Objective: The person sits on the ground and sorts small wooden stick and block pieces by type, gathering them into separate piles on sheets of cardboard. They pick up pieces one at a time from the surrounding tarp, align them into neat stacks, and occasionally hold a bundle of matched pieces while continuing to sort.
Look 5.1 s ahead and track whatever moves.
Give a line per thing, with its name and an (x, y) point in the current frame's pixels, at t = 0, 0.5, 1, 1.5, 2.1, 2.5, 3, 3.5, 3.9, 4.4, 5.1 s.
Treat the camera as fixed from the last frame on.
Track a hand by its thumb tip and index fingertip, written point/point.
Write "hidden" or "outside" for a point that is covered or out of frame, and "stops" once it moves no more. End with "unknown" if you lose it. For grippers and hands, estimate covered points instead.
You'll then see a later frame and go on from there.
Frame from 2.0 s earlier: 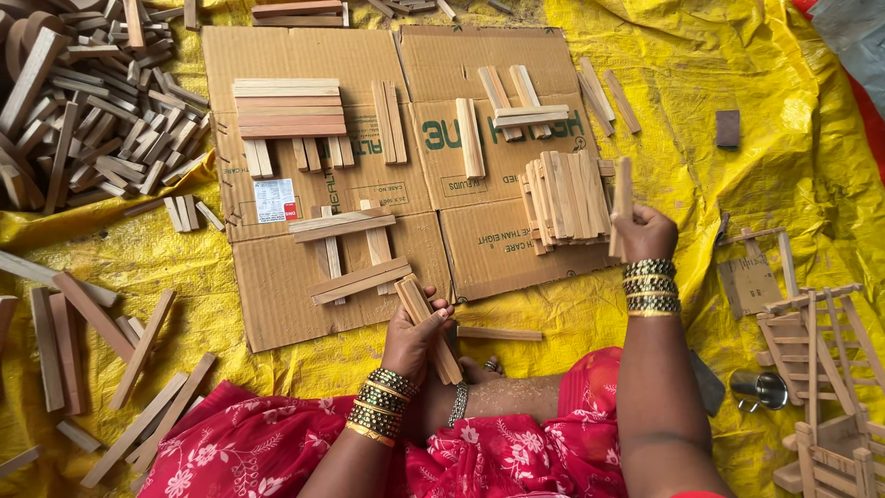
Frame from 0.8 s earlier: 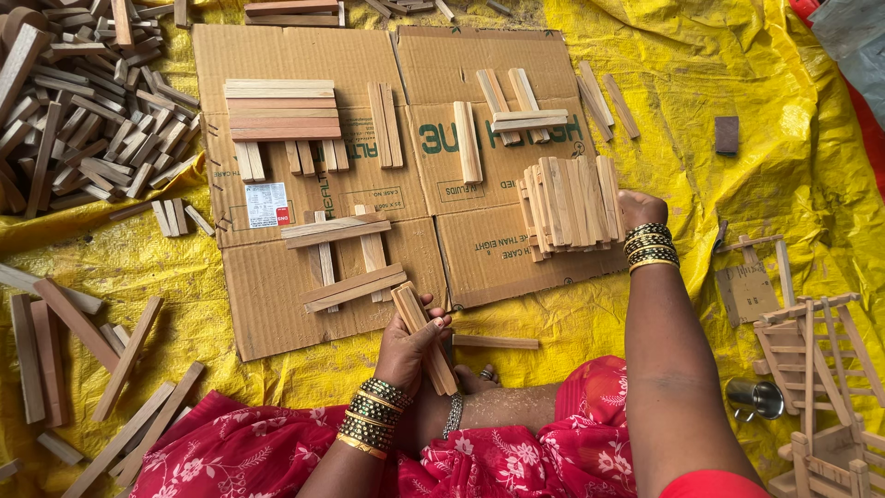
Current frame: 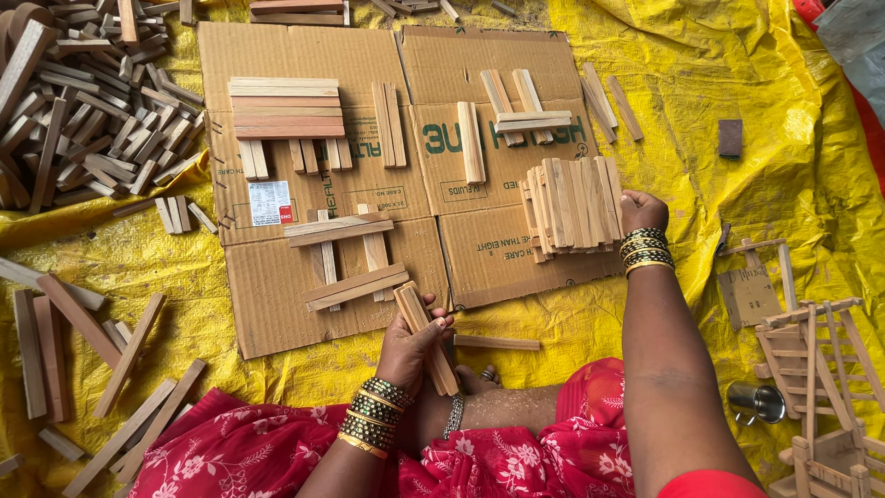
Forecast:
small bundle of wooden sticks: (427, 338) (428, 336) (424, 334) (393, 336) (343, 322) (332, 314) (345, 308) (377, 313) (391, 315) (392, 314) (368, 329)
light tan wooden stick: hidden hidden hidden (416, 298) (590, 190) (577, 185) (579, 184) (596, 186) (596, 186) hidden hidden
tan wooden slat: hidden hidden hidden hidden hidden hidden hidden hidden hidden (479, 330) (436, 315)
left hand: (439, 322)/(431, 298) (428, 313)/(426, 292) (423, 317)/(422, 294) (393, 318)/(392, 300) (343, 306)/(340, 280) (337, 296)/(332, 271) (353, 284)/(346, 261) (383, 269)/(379, 258) (398, 272)/(399, 271) (394, 277)/(396, 278) (360, 305)/(362, 306)
right hand: (619, 188)/(619, 185) (599, 195)/(598, 191) (431, 344)/(425, 325) (435, 315)/(432, 306) (583, 205)/(583, 196) (569, 192)/(567, 187) (575, 189)/(571, 182) (395, 292)/(406, 278) (412, 294)/(410, 286) (591, 175)/(580, 173) (582, 163)/(560, 151)

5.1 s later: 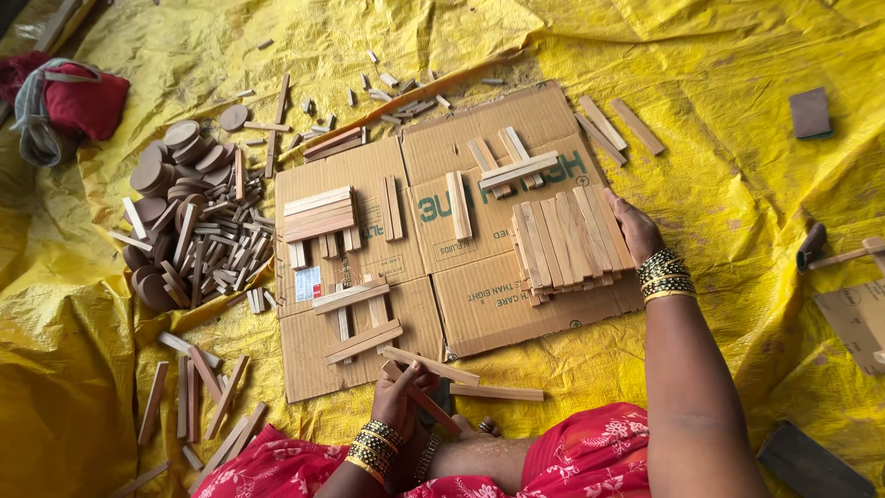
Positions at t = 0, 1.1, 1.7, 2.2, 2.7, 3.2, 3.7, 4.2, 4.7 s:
small bundle of wooden sticks: (425, 385) (438, 381) (444, 379) (436, 382) (441, 369) hidden hidden hidden hidden
tan wooden slat: (430, 365) (411, 356) (572, 252) stops
left hand: (415, 362)/(420, 363) (427, 339)/(429, 339) (421, 333)/(430, 320) (418, 337)/(426, 325) (402, 325)/(416, 316) (447, 337)/(447, 324) (454, 384)/(449, 372) stops
right hand: (617, 192)/(601, 184) (445, 363)/(444, 346) (595, 234)/(589, 221) (588, 234)/(578, 224) (471, 323)/(467, 312) (506, 283)/(492, 285) (577, 216)/(568, 212) (579, 234)/(571, 224) (577, 245)/(573, 226)

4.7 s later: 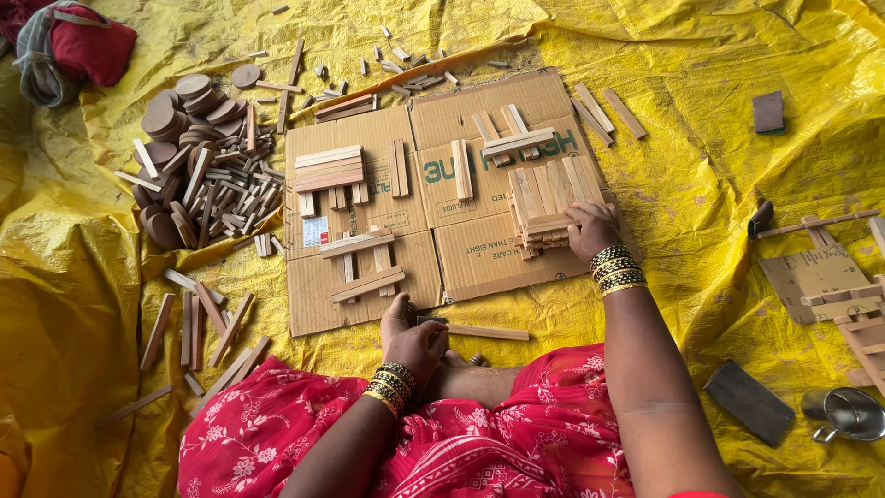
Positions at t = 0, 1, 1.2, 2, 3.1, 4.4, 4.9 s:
long tan wooden stick: (488, 332) (488, 332) (488, 332) (488, 332) (484, 292) hidden hidden
pair of tan wooden sticks: (368, 284) (368, 284) (368, 284) (368, 284) (368, 284) (383, 301) (402, 312)
left hand: (445, 338)/(442, 329) (445, 334)/(444, 328) (446, 333)/(443, 327) (456, 328)/(453, 323) (409, 298)/(417, 290) (410, 273)/(413, 276) (406, 285)/(401, 286)
right hand: (564, 222)/(562, 205) (517, 224)/(525, 202) (520, 221)/(527, 198) (634, 184)/(670, 162) (509, 279)/(509, 274) (397, 300)/(397, 282) (399, 254)/(385, 228)

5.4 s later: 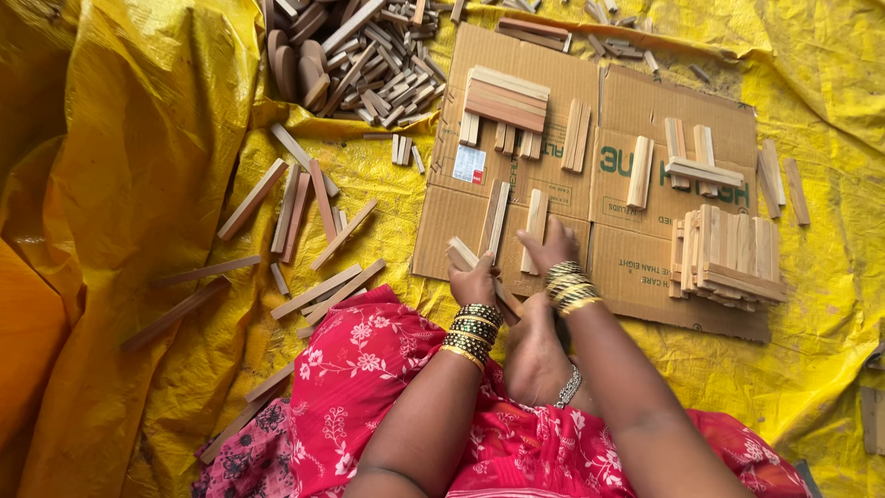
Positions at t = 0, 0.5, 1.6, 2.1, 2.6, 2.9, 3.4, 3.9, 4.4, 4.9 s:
pair of pale wooden sticks: (534, 231) (511, 217) hidden hidden hidden hidden hidden hidden hidden hidden
thick bundle of mixed wooden sticks: hidden hidden (485, 260) (498, 253) (516, 278) (513, 294) (533, 305) (554, 319) (559, 323) (550, 340)
brown wooden slat: hidden hidden (504, 225) (523, 235) (544, 280) (541, 293) (552, 293) (570, 302) (580, 312) (585, 319)
left hand: (490, 248)/(472, 252) (487, 250)/(462, 249) (487, 231)/(469, 228) (503, 235)/(493, 227) (534, 276)/(538, 243) (534, 295)/(538, 258) (548, 305)/(541, 272) (567, 323)/(557, 270) (573, 322)/(570, 285) (569, 331)/(560, 285)
right hand: (506, 230)/(547, 206) (475, 230)/(530, 208) (504, 219)/(517, 225) (518, 237)/(519, 229) (547, 299)/(551, 276) (539, 319)/(541, 296) (544, 334)/(555, 304) (564, 346)/(576, 313) (574, 348)/(580, 317) (582, 345)/(581, 320)

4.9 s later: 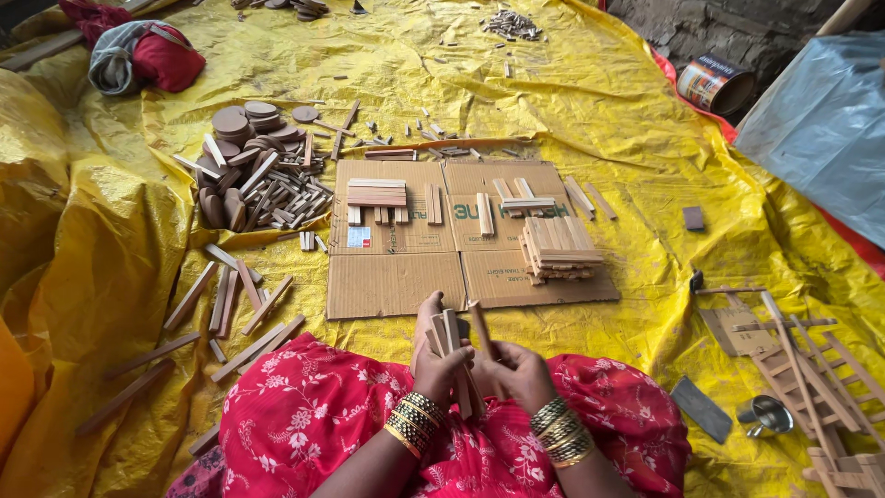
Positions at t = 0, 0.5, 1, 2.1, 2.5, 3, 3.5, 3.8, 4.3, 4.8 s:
thick bundle of mixed wooden sticks: (456, 362) (410, 341) (407, 340) (405, 355) (406, 354) (406, 356) (406, 356) (408, 355) (410, 352) (416, 351)
brown wooden slat: (485, 342) (569, 325) (593, 267) (592, 286) (598, 287) (592, 279) (583, 274) (577, 261) stops
left hand: (466, 348)/(451, 317) (405, 310)/(410, 313) (400, 314)/(399, 319) (400, 333)/(397, 337) (401, 332)/(399, 337) (401, 334)/(399, 339) (403, 334)/(401, 338) (404, 334)/(401, 338) (407, 331)/(404, 335) (412, 330)/(411, 334)
right hand: (489, 363)/(484, 345) (564, 349)/(571, 331) (604, 281)/(604, 258) (612, 286)/(591, 277) (635, 278)/(629, 263) (632, 273)/(629, 272) (628, 276)/(623, 273) (602, 274)/(601, 268) (554, 281)/(560, 268) (619, 296)/(656, 295)

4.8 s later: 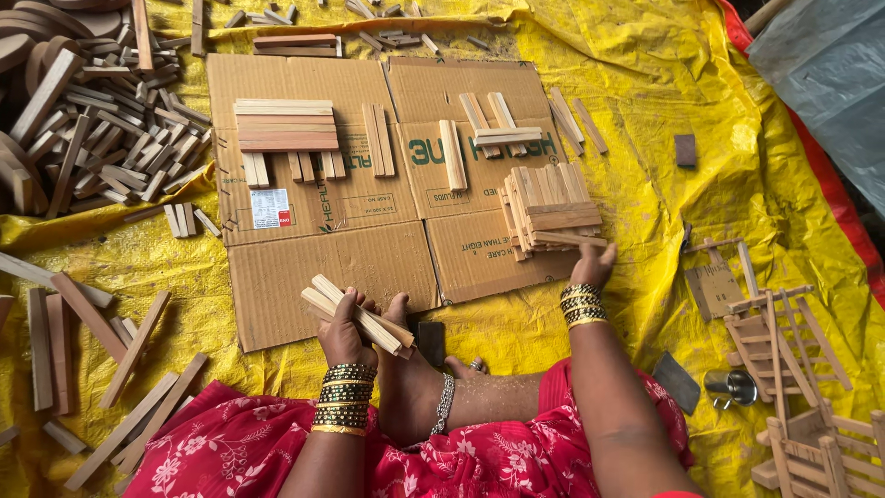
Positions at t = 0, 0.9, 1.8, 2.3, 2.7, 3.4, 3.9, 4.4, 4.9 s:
thick bundle of mixed wooden sticks: (358, 315) (358, 315) (360, 316) (359, 317) (357, 316) (358, 319) (359, 321) (360, 325) (360, 335)
left hand: (351, 291)/(349, 293) (351, 290)/(348, 293) (352, 290)/(348, 293) (352, 292)/(347, 296) (351, 293)/(347, 296) (352, 294)/(348, 295) (352, 296)/(348, 297) (352, 299)/(348, 301) (352, 309)/(346, 310)
right hand: (590, 231)/(626, 227) (573, 230)/(607, 224) (569, 238)/(579, 235) (575, 229)/(583, 231) (544, 233)/(573, 224) (531, 232)/(595, 217) (611, 241)/(619, 234) (591, 198)/(591, 187) (526, 180)/(533, 179)

